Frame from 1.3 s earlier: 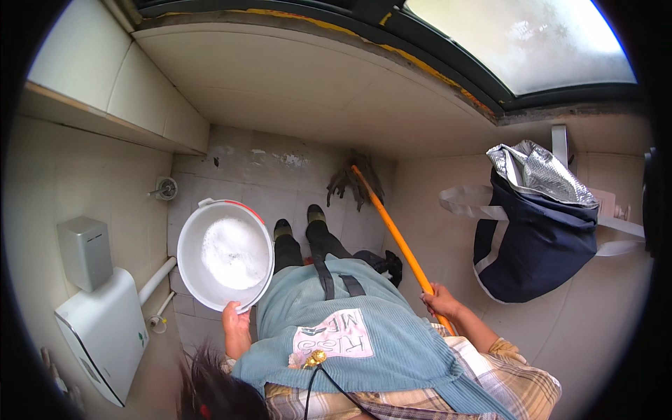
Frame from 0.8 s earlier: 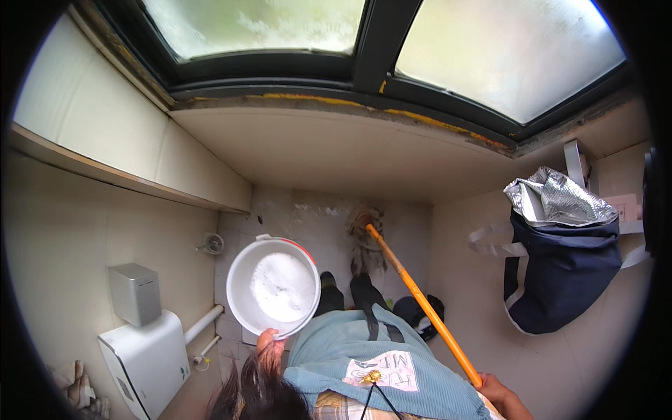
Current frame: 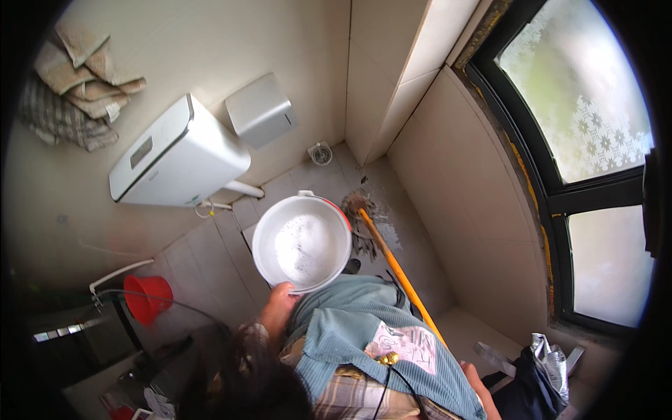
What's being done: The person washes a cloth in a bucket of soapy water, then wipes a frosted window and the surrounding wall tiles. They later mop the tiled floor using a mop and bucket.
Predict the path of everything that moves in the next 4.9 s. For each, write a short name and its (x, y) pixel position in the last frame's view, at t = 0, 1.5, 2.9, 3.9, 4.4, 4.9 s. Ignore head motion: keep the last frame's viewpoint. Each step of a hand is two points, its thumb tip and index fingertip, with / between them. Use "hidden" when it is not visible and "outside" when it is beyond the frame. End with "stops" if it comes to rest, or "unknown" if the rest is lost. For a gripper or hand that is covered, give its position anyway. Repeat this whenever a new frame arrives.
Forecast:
white plastic bucket: (301, 243) (284, 318) (267, 319) (271, 314) (276, 308) (276, 308)
mop with orange handle: (399, 273) (357, 230) (322, 232) (377, 307) (382, 297) (400, 295)
frosted sliding window pane: (578, 94) (578, 94) (578, 94) (608, 98) (633, 116) hidden
left hand: (293, 282)/(297, 278) (315, 332)/(315, 330) (292, 320)/(295, 318) (323, 261)/(325, 269) (329, 248)/(331, 259) (348, 245)/(353, 254)
right hand: (452, 371)/(449, 371) (471, 277)/(478, 273) (418, 290)/(423, 281) (570, 178)/(574, 180) (559, 151)/(560, 152) (538, 71)/(539, 65)

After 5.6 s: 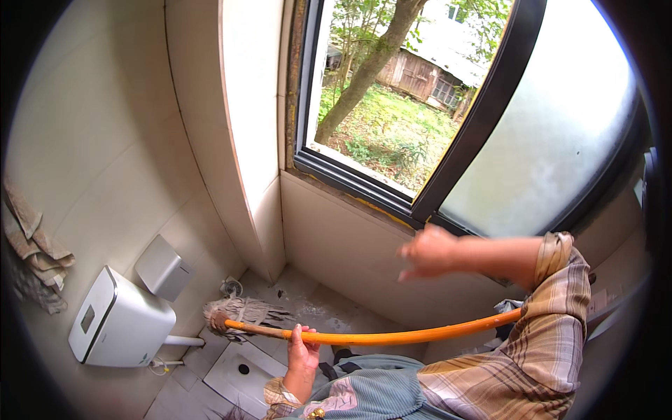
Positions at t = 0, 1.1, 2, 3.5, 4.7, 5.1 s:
mop with orange handle: (362, 339) (390, 245) (319, 161) (334, 178) (333, 171) (332, 172)
left hand: (295, 326)/(302, 329) (233, 397)/(244, 389) (330, 183)/(311, 167) (272, 329)/(275, 323) (267, 353)/(269, 347) (268, 353)/(270, 347)
right hand: (409, 274)/(411, 256) (332, 332)/(328, 325) (317, 162)/(313, 149) (344, 151)/(339, 145) (354, 124)/(345, 128) (358, 127)/(349, 134)

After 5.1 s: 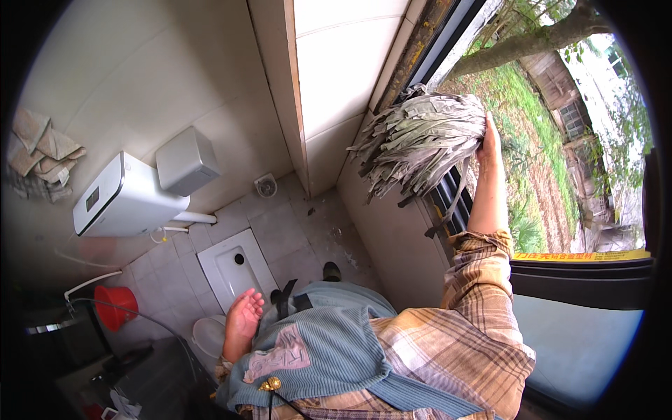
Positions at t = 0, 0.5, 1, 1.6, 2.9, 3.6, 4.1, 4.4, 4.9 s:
white plastic bucket: (210, 338) (210, 338) (210, 338) (210, 338) (220, 331) (286, 281) (289, 282) (280, 277) (280, 280)
gray cleaning cloth: hidden hidden hidden hidden hidden hidden (293, 290) (305, 239) (293, 129)
left hand: (246, 296)/(252, 290) (246, 296)/(251, 291) (246, 304)/(249, 299) (248, 325)/(250, 326) (244, 344)/(244, 341) (282, 316)/(280, 309) (286, 313)/(281, 307) (282, 309)/(277, 304) (288, 311)/(284, 306)
right hand: (487, 111)/(472, 109) (499, 101)/(502, 94) (319, 234)/(314, 220) (296, 292)/(289, 283) (327, 298)/(329, 297) (285, 292)/(284, 273) (310, 292)/(305, 287) (317, 239)/(307, 234) (296, 131)/(297, 125)

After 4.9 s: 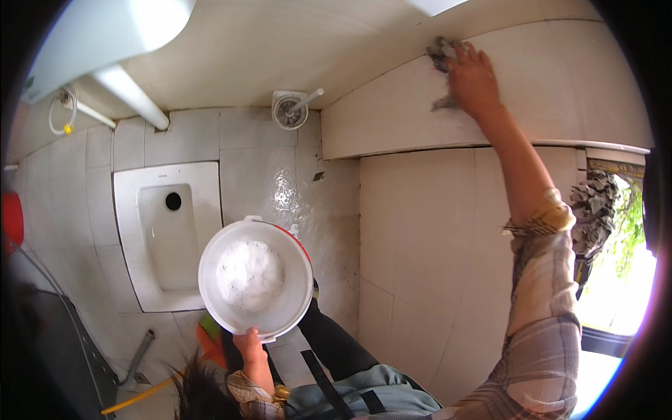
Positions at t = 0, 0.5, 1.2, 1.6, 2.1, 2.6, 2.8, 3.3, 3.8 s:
white plastic bucket: (255, 279) (245, 277) (240, 271) (236, 265) (235, 264) (224, 267) (225, 261) (235, 256) (232, 262)
gray cleaning cloth: (446, 63) (399, 112) (414, 29) (411, 34) (412, 31) (417, 33) (431, 47) (416, 43) (406, 33)
left hand: (256, 330)/(244, 316) (254, 323)/(241, 311) (255, 318)/(243, 307) (253, 314)/(240, 302) stops
right hand: (453, 70)/(454, 63) (409, 111)/(410, 103) (416, 30)/(425, 24) (420, 31)/(425, 34) (431, 24)/(438, 26) (423, 30)/(436, 33) (430, 33)/(438, 40) (424, 31)/(432, 41) (418, 24)/(424, 35)

